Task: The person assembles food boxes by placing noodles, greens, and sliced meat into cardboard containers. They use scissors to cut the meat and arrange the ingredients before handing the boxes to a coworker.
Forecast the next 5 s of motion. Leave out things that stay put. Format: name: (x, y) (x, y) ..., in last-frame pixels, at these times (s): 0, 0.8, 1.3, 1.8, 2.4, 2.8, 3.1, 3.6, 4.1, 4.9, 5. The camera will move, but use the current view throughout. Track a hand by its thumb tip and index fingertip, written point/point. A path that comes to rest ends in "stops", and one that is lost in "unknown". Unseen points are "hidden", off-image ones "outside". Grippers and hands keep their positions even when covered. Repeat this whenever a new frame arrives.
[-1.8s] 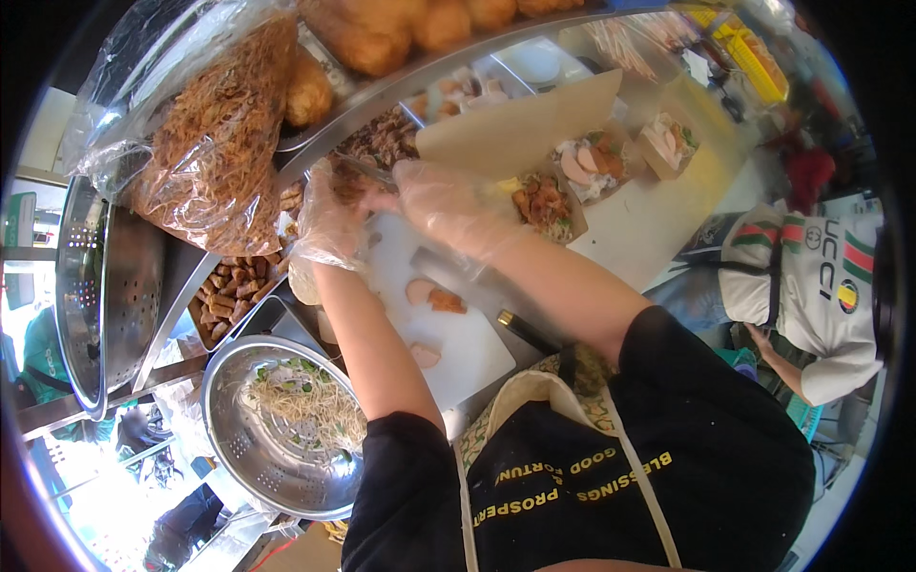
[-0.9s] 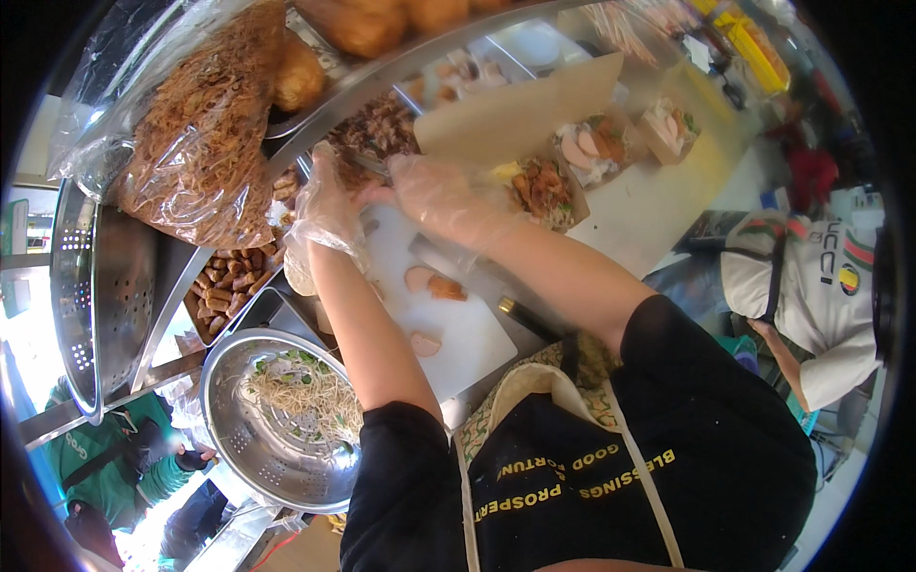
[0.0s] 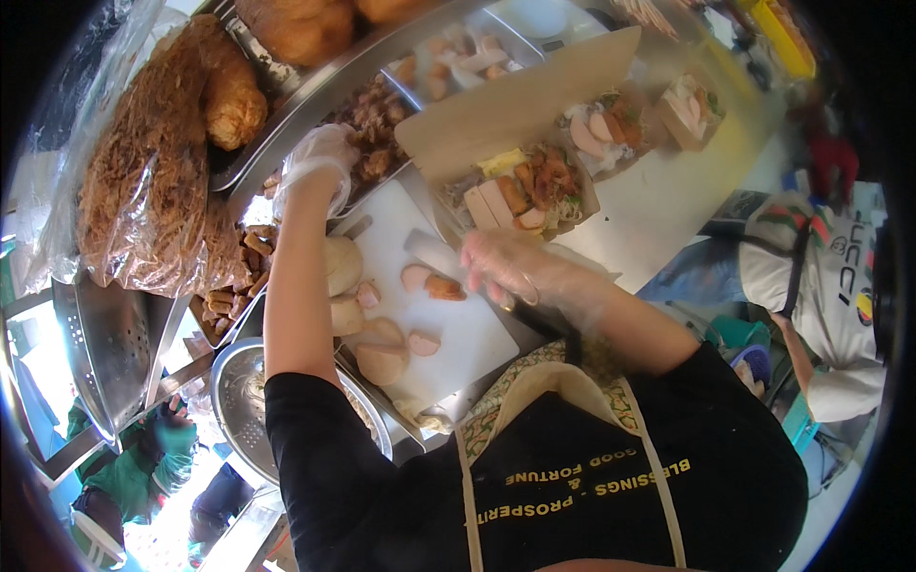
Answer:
steel scissors: (494, 272) (507, 278) (524, 274) (517, 280) (501, 281) (506, 278) (505, 260) (357, 180) (370, 184) (712, 146) (720, 134)
handful of grilled meat: hidden hidden hidden hidden hidden (362, 127) (337, 140) (331, 153) (311, 164) (521, 171) (620, 139)
left hand: (353, 155)/(348, 136) (339, 141)/(355, 121) (339, 153)/(339, 140) (396, 109)/(380, 99) (402, 115)/(392, 111) (362, 108)/(361, 99) (328, 116)/(323, 108) (323, 129)/(312, 125) (298, 153)/(289, 136) (534, 192)/(512, 168) (641, 162)/(610, 145)
right hand: (472, 246)/(474, 267) (490, 248)/(487, 278) (515, 244)/(505, 268) (500, 252)/(497, 276) (476, 270)/(491, 289) (491, 280)/(500, 276) (494, 252)/(502, 275) (363, 142)/(342, 205) (369, 153)/(374, 219) (703, 141)/(706, 158) (710, 133)/(716, 151)

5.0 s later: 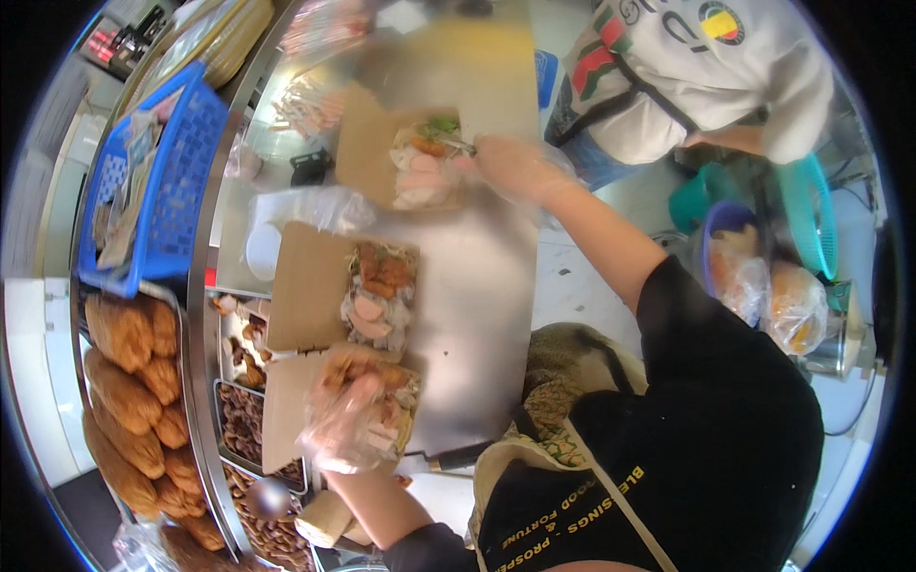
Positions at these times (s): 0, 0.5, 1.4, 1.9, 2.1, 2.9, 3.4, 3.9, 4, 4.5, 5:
steel scissors: (467, 147) (462, 175) (460, 160) (435, 161) (434, 167) (426, 156) (446, 178) (467, 355) (467, 348) (464, 365) (464, 365)
handful of grilled meat: (348, 372) (421, 126) (401, 134) (393, 153) (400, 144) (397, 136) (426, 139) stops
left hand: (372, 376)/(361, 356) (437, 126)/(423, 122) (397, 142)/(394, 140) (398, 157)/(391, 155) (394, 153)/(385, 154) (396, 139)/(390, 139) (373, 159)/(369, 159) (385, 479)/(384, 479) (361, 503)/(361, 504) (266, 444)/(250, 436) outside/(242, 522)
right hand: (454, 166)/(484, 162) (462, 186)/(484, 174) (456, 152)/(466, 193) (419, 131)/(417, 178) (417, 141)/(415, 184) (417, 129)/(427, 179) (448, 160)/(450, 209) (476, 361)/(467, 353) (478, 354)/(471, 345) outside/(159, 567) (211, 567)/(203, 541)

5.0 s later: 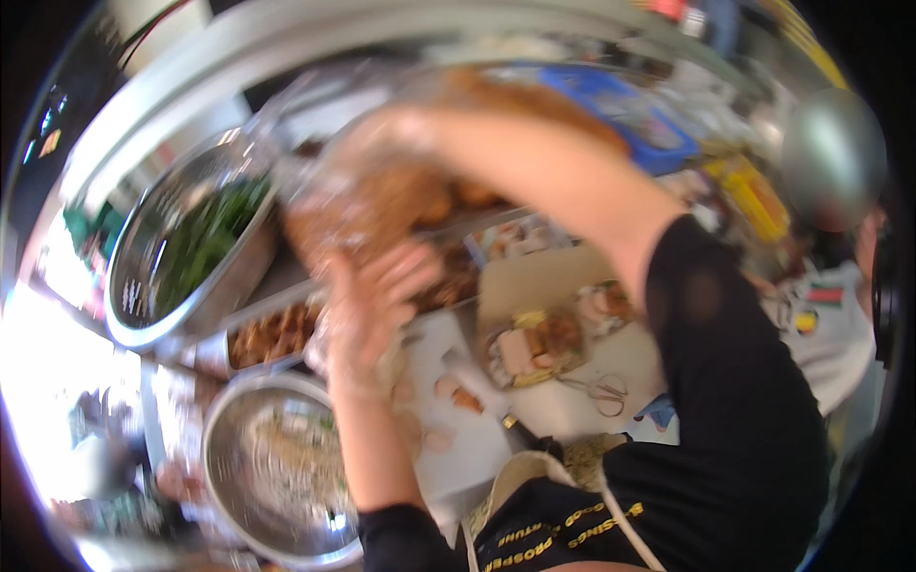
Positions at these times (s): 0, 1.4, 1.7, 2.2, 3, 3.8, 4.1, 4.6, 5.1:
steel scissors: (595, 390) (595, 390) (595, 390) (595, 390) (595, 390) (595, 390) (595, 390) (587, 386) (599, 364)
cardboard box with yellow rolls, sausage and meat: (532, 347) (532, 347) (532, 347) (532, 347) (532, 347) (579, 313) (633, 288) (661, 273) (661, 273)
handful of fried shallots: (365, 160) (605, 284) (671, 265) (685, 264) (532, 316) (591, 300) (639, 283) (659, 274) hidden
left hand: (330, 257)/(403, 249) (430, 377)/(455, 373) (431, 384)/(445, 382) (440, 377)/(451, 383) (443, 380)/(441, 374) (533, 322)/(520, 321) (601, 292)/(592, 291) (497, 368)/(482, 363) outside
right hand: (329, 204)/(324, 202) (589, 288)/(586, 286) (664, 260)/(658, 269) (679, 257)/(675, 264) (530, 341)/(518, 315) (607, 278)/(603, 278) (654, 255)/(654, 253) (606, 388)/(590, 358) (605, 361)/(607, 348)

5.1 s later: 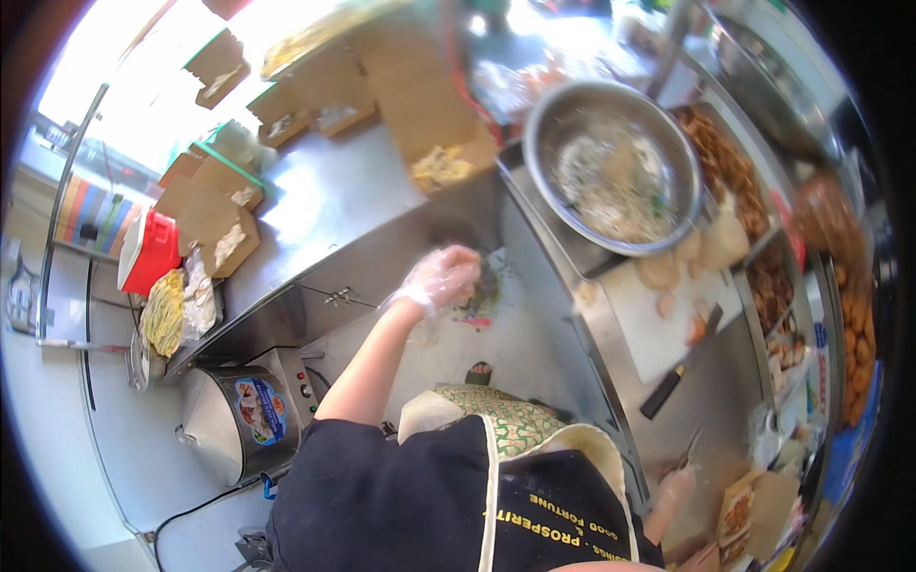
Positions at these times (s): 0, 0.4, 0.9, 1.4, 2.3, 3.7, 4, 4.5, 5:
steel scissors: (686, 456) (736, 418) (317, 227) (224, 219) (221, 180) (237, 224) (236, 201) (329, 174) (327, 189)
cardboard box of white rice noodles: (229, 240) (229, 240) (229, 240) (224, 244) (199, 206) (195, 166) stops
gold-handled scissors: hidden hidden hidden (162, 277) (162, 277) (162, 277) (162, 277) (164, 301) hidden
clear plastic sheet: (199, 297) (199, 297) (199, 297) (199, 297) (199, 297) (210, 292) (211, 299) (200, 338) (149, 294)
left hand: (475, 273)/(473, 265) (349, 247)/(347, 246) (220, 273)/(213, 272) (230, 269)/(219, 267) (201, 246)/(195, 252) (211, 295)/(202, 308) (207, 297)/(204, 308) (192, 316)/(195, 325) (148, 319)/(147, 328)
right hand: (679, 465)/(688, 465) (724, 414)/(724, 419) (379, 241)/(362, 224) (255, 228)/(258, 229) (261, 199)/(268, 192) (270, 220)/(274, 217) (263, 204)/(267, 199) (362, 181)/(376, 184) (363, 195)/(377, 201)

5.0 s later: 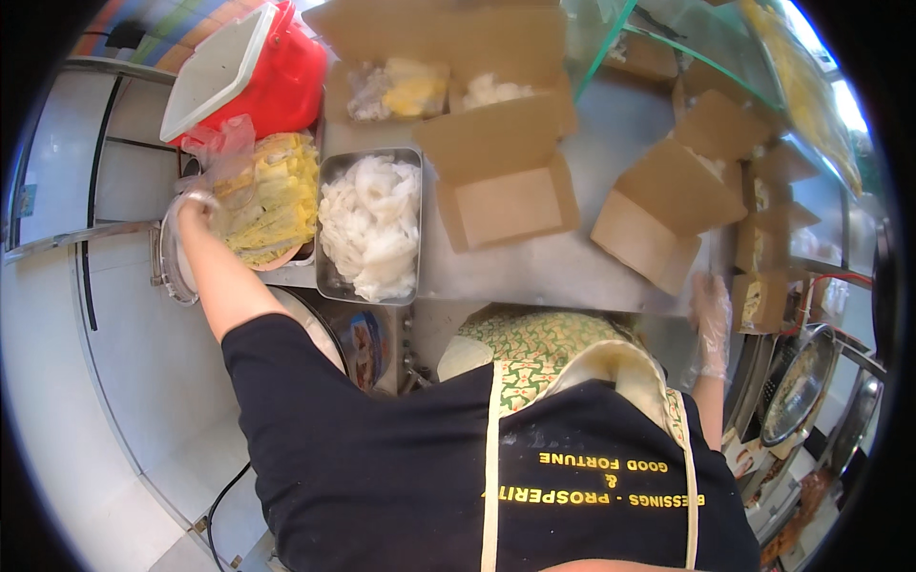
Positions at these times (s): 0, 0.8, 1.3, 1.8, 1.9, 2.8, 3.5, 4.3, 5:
steel scissors: (708, 283) (656, 269) (636, 277) (614, 272) (601, 279) (465, 291) (489, 241) (523, 242) (523, 251)
clear plastic sheet: (222, 150) (238, 161) (238, 161) (238, 161) (238, 161) hidden hidden hidden hidden
bunch of white rice noodle sheets: hidden (321, 235) (336, 206) (341, 194) (331, 197) (284, 181) (450, 184) (484, 199) (488, 206)
left hand: (206, 188)/(200, 198) (303, 233)/(302, 234) (342, 216)/(319, 214) (348, 196)/(322, 194) (337, 200)/(316, 199) (243, 196)/(177, 174) (453, 179)/(436, 170) (471, 208)/(470, 179) (324, 223)/(323, 222)
right hand: (696, 273)/(696, 284) (638, 270)/(653, 256) (621, 280)/(636, 263) (604, 282)/(618, 265) (594, 287)/(606, 271) (476, 263)/(449, 332) (502, 229)/(469, 280) (524, 226)/(514, 278) (527, 244)/(518, 291)

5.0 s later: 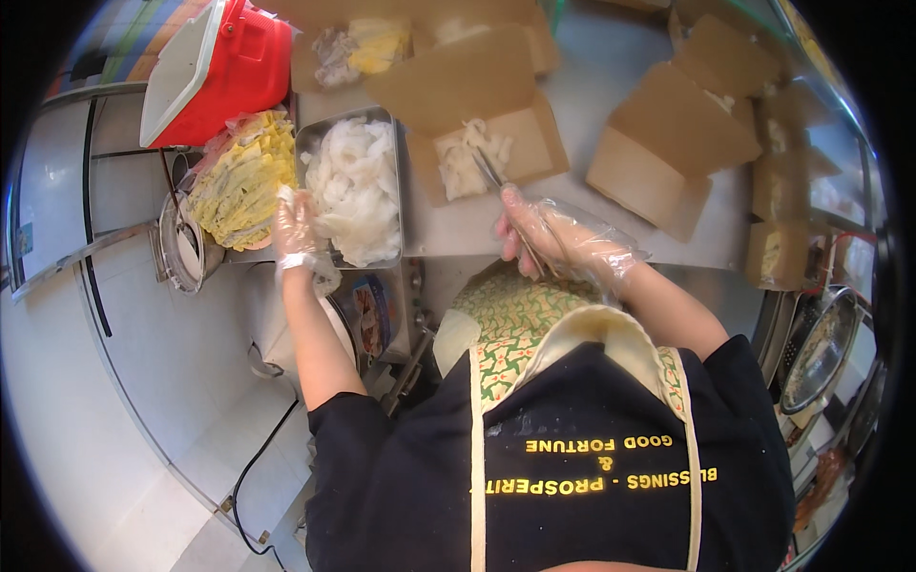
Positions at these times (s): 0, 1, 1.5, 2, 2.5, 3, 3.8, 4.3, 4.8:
steel scissors: (508, 200) (488, 235) (483, 205) (488, 203) (512, 198) (511, 202) (513, 206) (528, 196) (514, 204)
bunch of white rice noodle sheets: (303, 203) (200, 172) (395, 122) (419, 133) (294, 227) hidden hidden hidden hidden
bunch of white rice noodle sheets: hidden hidden hidden hidden hidden (308, 171) (330, 164) (287, 171) (294, 172)
left hand: (306, 194)/(307, 193) (90, 177)/(103, 167) (313, 87)/(331, 77) (386, 109)/(393, 104) (289, 181)/(279, 183) (308, 157)/(303, 163) (345, 167)/(328, 171) (301, 181)/(288, 174) (303, 179)/(294, 171)
right hand: (509, 192)/(509, 243) (486, 226)/(485, 273) (484, 172)/(461, 232) (498, 177)/(470, 233) (517, 170)/(493, 228) (513, 185)/(502, 241) (515, 189)/(503, 240) (526, 185)/(515, 234) (509, 202)/(509, 245)

